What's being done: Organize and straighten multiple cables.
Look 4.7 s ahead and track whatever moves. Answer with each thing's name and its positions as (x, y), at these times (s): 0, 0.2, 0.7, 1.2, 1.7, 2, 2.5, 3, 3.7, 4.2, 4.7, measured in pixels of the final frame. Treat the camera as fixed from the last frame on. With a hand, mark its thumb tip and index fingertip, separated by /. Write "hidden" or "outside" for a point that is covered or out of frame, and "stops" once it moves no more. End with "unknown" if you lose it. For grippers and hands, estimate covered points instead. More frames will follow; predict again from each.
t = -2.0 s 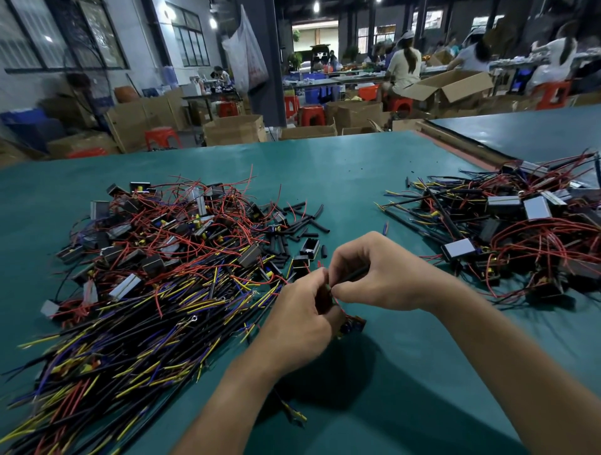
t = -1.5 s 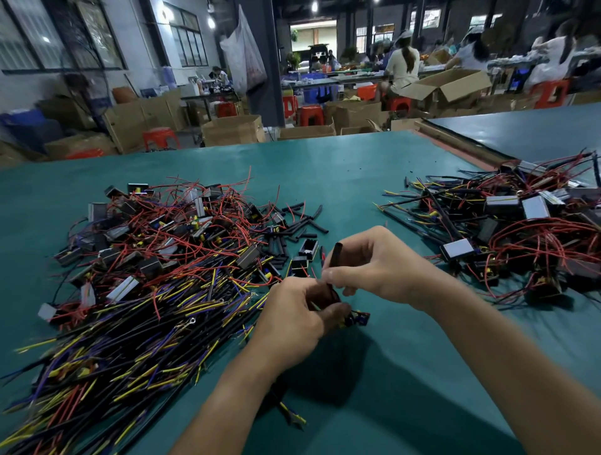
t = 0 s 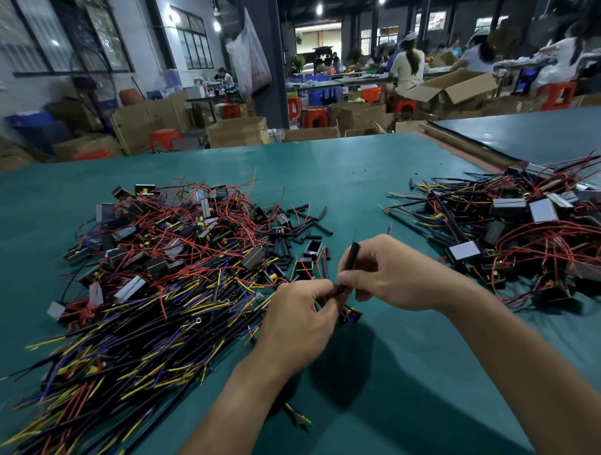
short black sleeve tube: (350, 260) (347, 266) (339, 283) (333, 291) (335, 282) (333, 279) (331, 280) (328, 280) (329, 285) (330, 292) (326, 283)
left hand: (343, 293)/(335, 305) (343, 297)/(342, 305) (351, 299)/(345, 303) (356, 312)/(335, 314) (347, 293)/(332, 304) (345, 293)/(328, 304) (346, 290)/(314, 275) (341, 294)/(329, 299) (341, 291)/(337, 306) (341, 301)/(339, 308) (337, 283)/(329, 301)
right hand: (336, 274)/(341, 284) (332, 282)/(339, 286) (331, 268)/(339, 275) (330, 265)/(339, 277) (332, 262)/(339, 273) (339, 250)/(336, 254) (329, 262)/(334, 275) (335, 255)/(337, 270) (336, 265)/(333, 273) (329, 276)/(334, 282) (340, 267)/(339, 273)

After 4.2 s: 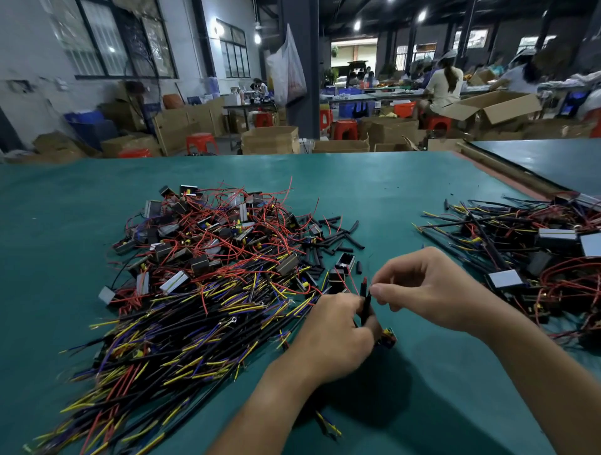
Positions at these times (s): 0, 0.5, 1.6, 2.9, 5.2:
small black and yellow module with red wires: (385, 338) (378, 336) (368, 327) (374, 334) (376, 333)
short black sleeve tube: (366, 306) (362, 297) (344, 296) (351, 298) (352, 300)
left hand: (376, 316)/(373, 323) (374, 298)/(364, 315) (346, 299)/(348, 308) (358, 303)/(360, 315) (351, 311)/(358, 308)
right hand: (367, 290)/(373, 297) (377, 282)/(377, 288) (333, 241)/(325, 240) (317, 254)/(314, 259) (244, 257)/(239, 256)

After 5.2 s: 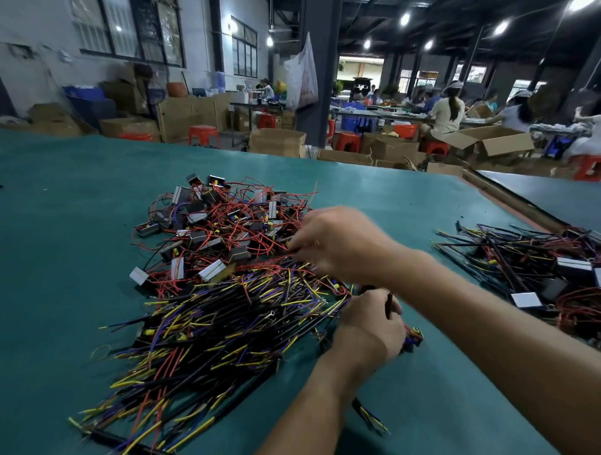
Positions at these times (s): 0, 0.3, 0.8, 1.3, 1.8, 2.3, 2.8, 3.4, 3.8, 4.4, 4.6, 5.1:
black cable with yellow and purple wires: (277, 257) (431, 250) (436, 249) (416, 260) (417, 253) (423, 253) (433, 267) (454, 258) (441, 258) (444, 260) stops
left hand: (388, 315)/(394, 313) (388, 305)/(395, 283) (404, 301)/(379, 248) (398, 301)/(407, 314) (409, 304)/(415, 315) (398, 299)/(405, 305) (403, 302)/(411, 307) (406, 305)/(394, 298) (402, 300)/(404, 305) (405, 304)/(407, 306) (413, 309)/(412, 310) (404, 295)/(405, 308)
right hand: (297, 252)/(290, 251) (425, 263)/(416, 261) (417, 271)/(414, 256) (412, 285)/(416, 244) (410, 280)/(408, 282) (414, 290)/(409, 281) (442, 272)/(426, 257) (445, 251)/(438, 270) (420, 276)/(420, 281) (417, 286)/(416, 290) (417, 287)/(417, 289) (415, 297)/(420, 291)

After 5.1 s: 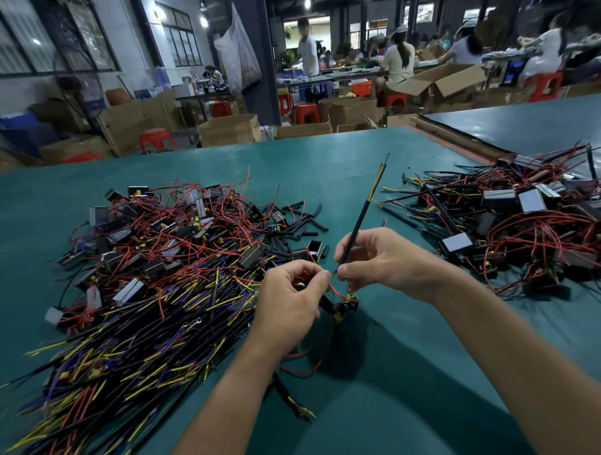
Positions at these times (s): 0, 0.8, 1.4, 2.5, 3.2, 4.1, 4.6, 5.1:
small black and yellow module with red wires: (345, 307) (343, 310) (347, 311) (351, 316) (350, 317) (347, 328) (347, 332) (348, 336)
black cable with yellow and purple wires: (358, 223) (355, 216) (364, 208) (360, 203) (358, 204) (358, 205) (354, 211) (361, 215)
left hand: (326, 271)/(327, 284) (322, 269)/(302, 267) (314, 272)/(308, 263) (330, 264)/(329, 262) (327, 256)/(327, 261) (328, 268)/(331, 267) (323, 264)/(324, 266) (329, 266)/(330, 277)
right hand: (336, 271)/(337, 264) (330, 258)/(333, 265) (338, 249)/(337, 255) (332, 244)/(332, 246) (330, 246)/(330, 249) (329, 253)/(327, 257) (328, 255)/(329, 254) (330, 261)/(327, 266)

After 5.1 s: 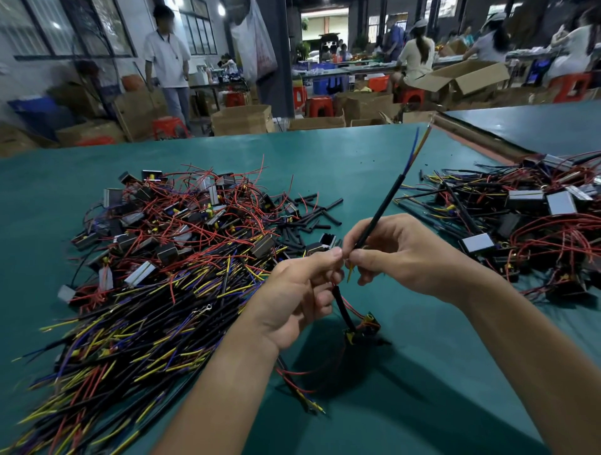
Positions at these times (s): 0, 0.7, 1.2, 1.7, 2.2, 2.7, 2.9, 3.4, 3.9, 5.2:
black cable with yellow and purple wires: (383, 206) (366, 220) (369, 216) (376, 210) (375, 203) (366, 208) (363, 213) (360, 218) (349, 221) (345, 218)
left hand: (347, 257)/(347, 269) (360, 280)/(347, 288) (349, 268)/(340, 277) (345, 266)/(342, 275) (343, 259)/(340, 266) (339, 258)/(341, 254) (341, 260)/(346, 254) (339, 258)/(346, 261) (343, 264)/(345, 269) (348, 267)/(349, 272)
right hand: (346, 253)/(344, 257) (352, 269)/(351, 270) (349, 260)/(349, 266) (343, 257)/(345, 255) (345, 251)/(337, 247) (339, 250)/(338, 251) (342, 252)/(341, 252) (339, 254)/(336, 257) (340, 257)/(331, 260) (340, 257)/(332, 259)

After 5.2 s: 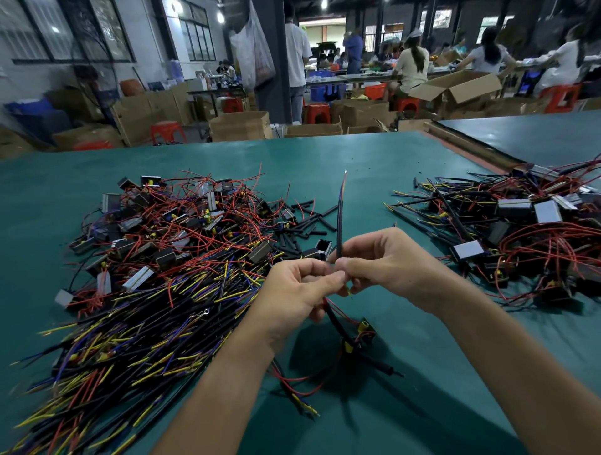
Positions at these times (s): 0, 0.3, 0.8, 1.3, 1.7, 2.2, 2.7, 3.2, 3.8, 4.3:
black cable with yellow and purple wires: (340, 225) (330, 219) (294, 225) (306, 218) (304, 217) (314, 209) (311, 223) (291, 231) (288, 241) (288, 236)
left hand: (343, 273)/(344, 278) (331, 267)/(332, 267) (323, 260)/(315, 257) (324, 255)/(327, 252) (323, 258)/(331, 256) (329, 262)/(335, 257) (331, 264)/(338, 267) (323, 271)/(324, 289) (324, 263)/(329, 279) (326, 263)/(333, 278)
right hand: (335, 263)/(327, 266) (375, 321)/(363, 308) (345, 304)/(341, 312) (338, 273)/(331, 275) (334, 273)/(330, 280) (332, 269)/(332, 272) (332, 271)/(336, 285) (330, 269)/(337, 281) (329, 267)/(335, 264) (333, 269)/(336, 273)

